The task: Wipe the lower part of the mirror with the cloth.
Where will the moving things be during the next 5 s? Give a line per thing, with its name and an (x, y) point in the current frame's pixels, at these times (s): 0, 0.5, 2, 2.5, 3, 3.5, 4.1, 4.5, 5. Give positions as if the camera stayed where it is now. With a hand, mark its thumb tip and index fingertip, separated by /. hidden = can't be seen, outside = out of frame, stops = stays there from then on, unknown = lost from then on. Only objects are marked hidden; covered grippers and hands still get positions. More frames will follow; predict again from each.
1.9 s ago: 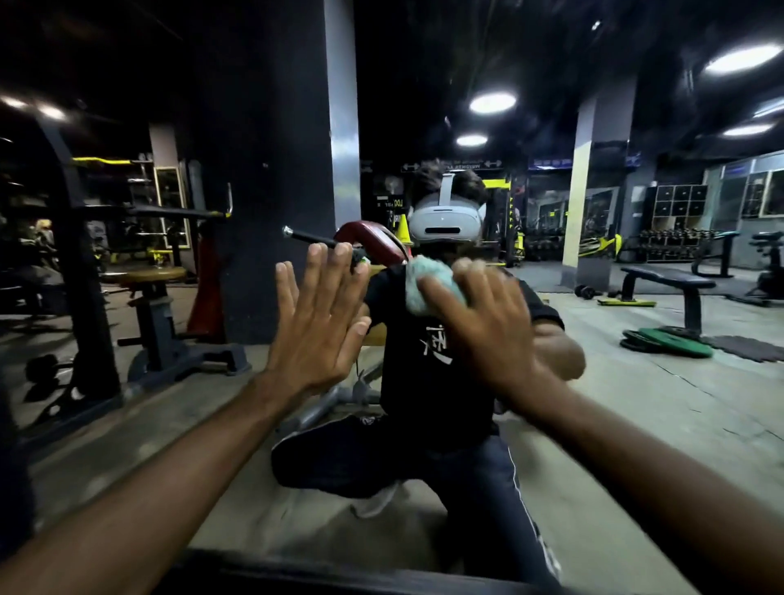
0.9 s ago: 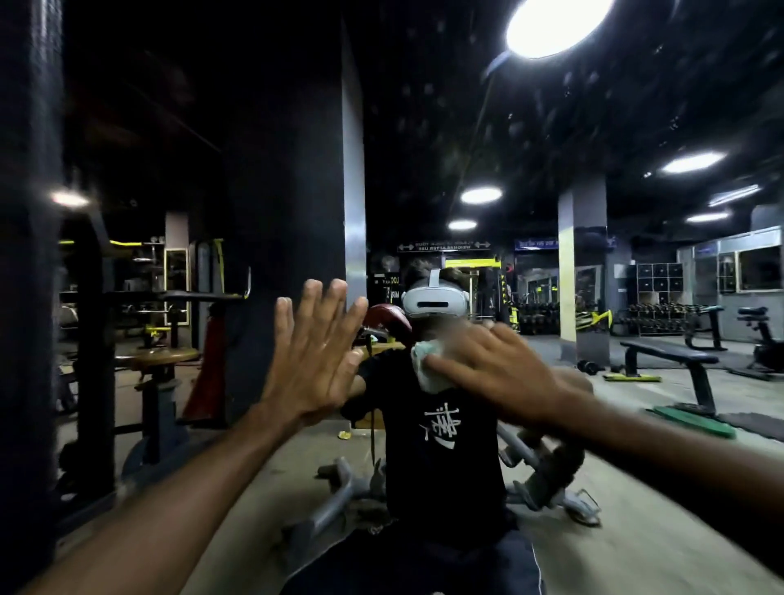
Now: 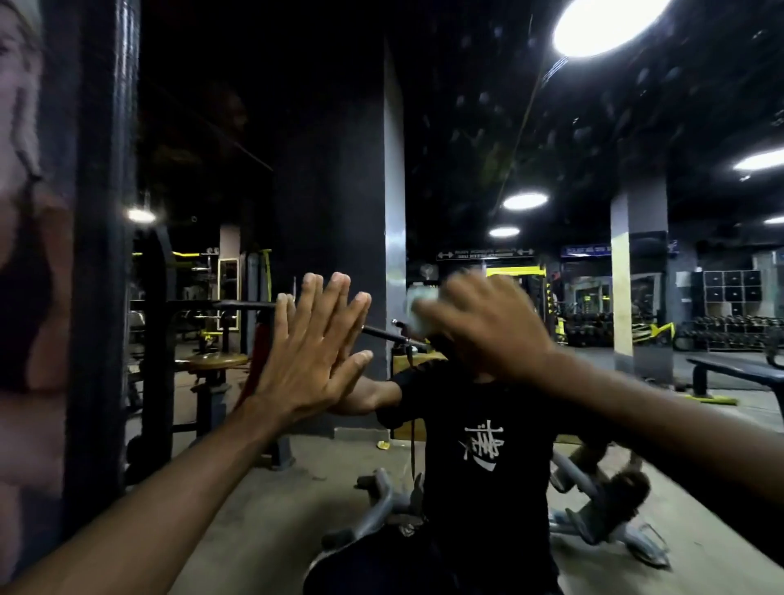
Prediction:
mint green cloth: (425, 309) (432, 256) (286, 429) (286, 311) (284, 270) (203, 349) (172, 331) (128, 417) (117, 556)
left hand: (364, 350)/(356, 288) (345, 379)/(334, 320) (263, 348)/(256, 290) (233, 347)/(236, 296) (226, 351)/(229, 302) (163, 369)/(160, 320) (118, 361)/(112, 310) (105, 436)/(100, 382) (92, 551)/(91, 490)
right hand: (440, 321)/(424, 295) (439, 276)/(433, 240) (305, 430)/(286, 416) (293, 334)/(279, 294) (290, 297)/(275, 256) (210, 368)/(203, 339) (177, 355)/(170, 322) (147, 433)/(127, 403) (135, 566)/(114, 537)

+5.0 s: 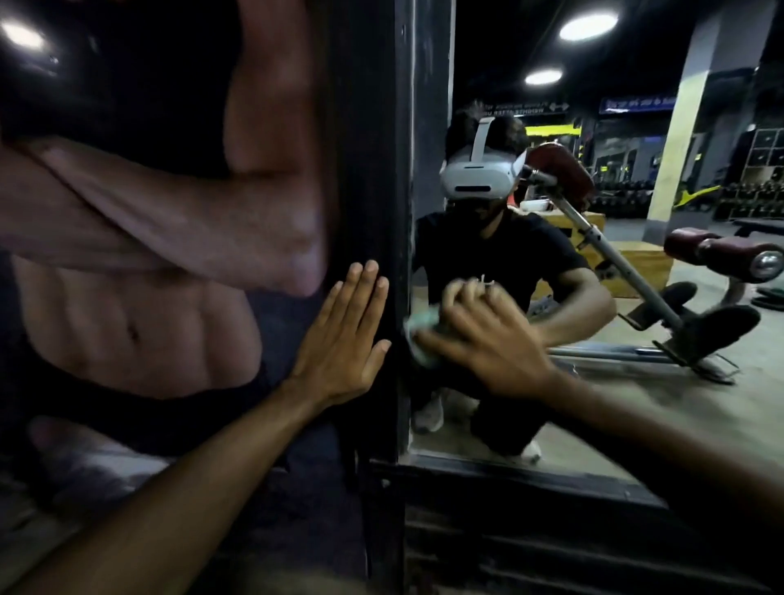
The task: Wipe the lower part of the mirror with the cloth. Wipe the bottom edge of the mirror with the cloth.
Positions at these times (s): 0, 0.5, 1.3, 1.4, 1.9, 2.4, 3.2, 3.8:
mint green cloth: (426, 336) (425, 318) (444, 413) (472, 387) (465, 338) (514, 240) (514, 355) (601, 432)
left hand: (385, 335)/(377, 273) (385, 375)/(380, 319) (394, 398)/(407, 346) (402, 391)/(413, 338) (455, 277)/(464, 211) (470, 220)/(488, 140) (483, 339)/(483, 270) (467, 390)/(483, 341)
right hand: (448, 345)/(420, 318) (433, 333)/(428, 305) (449, 446)/(457, 422) (473, 421)/(486, 392) (472, 352)/(464, 330) (510, 264)/(518, 228) (507, 386)/(512, 354) (586, 460)/(615, 428)

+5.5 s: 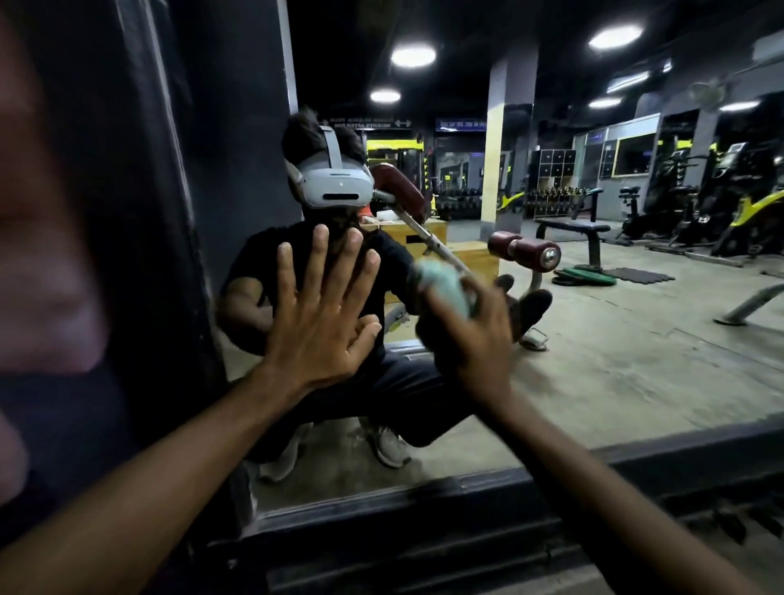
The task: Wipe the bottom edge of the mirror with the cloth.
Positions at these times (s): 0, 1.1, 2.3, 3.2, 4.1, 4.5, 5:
mint green cloth: (441, 288) (561, 270) (528, 397) (554, 421) (552, 352) (567, 333) (610, 412)
left hand: (372, 315)/(366, 247) (419, 337)/(410, 270) (446, 401)/(453, 338) (464, 424)/(465, 365) (481, 356)/(470, 295) (509, 372)/(519, 305) (524, 417)/(531, 359)
right hand: (441, 304)/(439, 270) (548, 305)/(552, 278) (522, 419)/(541, 400) (543, 454)/(540, 418) (538, 376)/(539, 334) (565, 353)/(552, 334) (603, 450)/(607, 416)

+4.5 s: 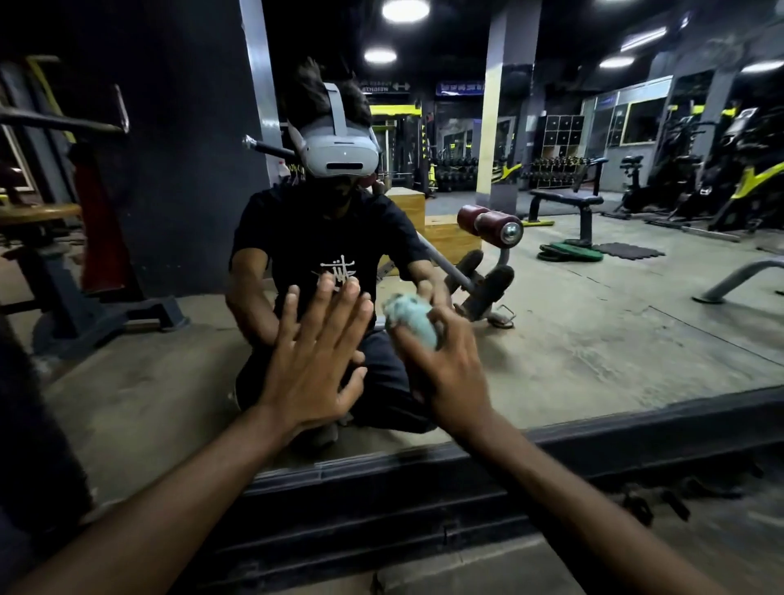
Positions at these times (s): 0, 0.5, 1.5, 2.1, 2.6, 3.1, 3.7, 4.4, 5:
mint green cloth: (412, 323) (482, 402) (475, 350) (557, 286) (537, 383) (569, 404) (615, 315) (651, 212) (628, 397)
left hand: (359, 362)/(359, 292) (390, 406)/(390, 348) (430, 309)/(425, 246) (433, 328)/(436, 263) (474, 397)/(493, 339) (492, 419)/(500, 355) (500, 368)/(497, 291) (538, 317)/(528, 227) (585, 411)/(594, 346)
right hand: (401, 345)/(402, 323) (473, 441)/(476, 407) (475, 367)/(460, 351) (562, 303)/(561, 270) (540, 404)/(531, 387) (567, 430)/(563, 411) (605, 349)/(607, 306) (635, 241)/(638, 206) (644, 415)/(635, 391)

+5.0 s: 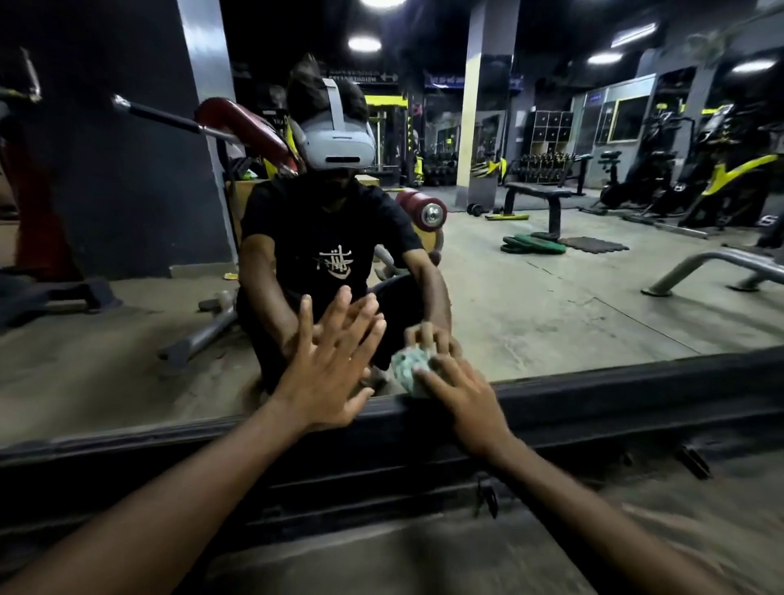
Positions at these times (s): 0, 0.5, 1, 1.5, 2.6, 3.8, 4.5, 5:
mint green cloth: (414, 371) (511, 318) (579, 163) (567, 169) (524, 356) (614, 326) (680, 211) (657, 190)
left hand: (369, 386)/(375, 313) (399, 362)/(391, 288) (428, 284)/(425, 191) (422, 277)/(422, 193) (482, 351)/(482, 276) (559, 342)/(575, 270) (593, 251)/(596, 158) (600, 219)/(594, 122)
right hand: (430, 391)/(421, 364) (526, 349)/(526, 314) (585, 201)/(595, 153) (569, 189)/(571, 150) (532, 377)/(516, 351) (621, 350)/(627, 319) (674, 235)/(683, 198) (647, 216)/(643, 184)

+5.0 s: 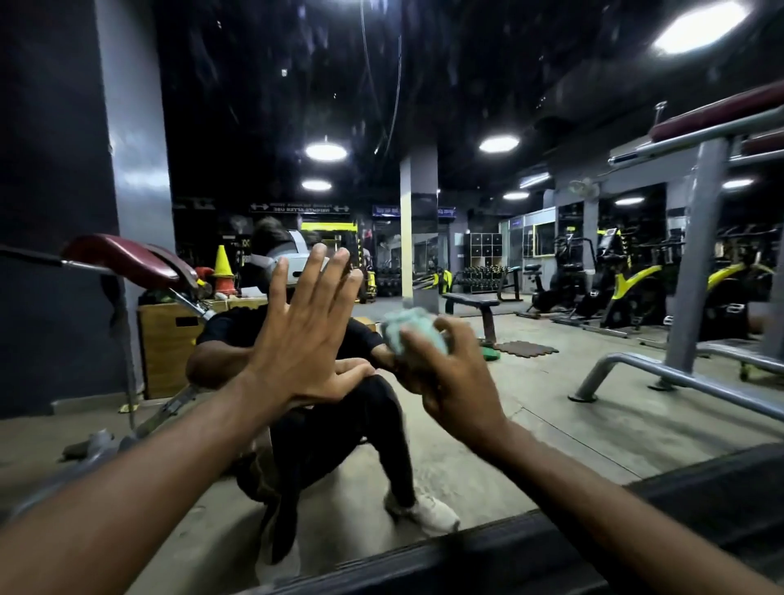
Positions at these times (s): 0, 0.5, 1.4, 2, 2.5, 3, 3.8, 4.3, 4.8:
mint green cloth: (414, 335) (484, 318) (567, 308) (547, 387) (574, 425) (579, 477) (643, 330) (635, 360) (628, 460)
left hand: (369, 366)/(345, 271) (416, 369)/(395, 279) (500, 372)/(492, 297) (496, 410)/(497, 335) (488, 437)/(495, 372) (515, 484)/(522, 417) (569, 356)/(573, 293) (576, 358)/(587, 298) (595, 420)/(604, 359)
right hand: (404, 364)/(404, 329) (483, 347)/(483, 308) (566, 333)/(571, 297) (561, 397)/(543, 377) (582, 450)/(577, 423) (591, 504)/(586, 477) (653, 350)/(636, 321) (647, 381)/(631, 350) (647, 485)/(633, 456)

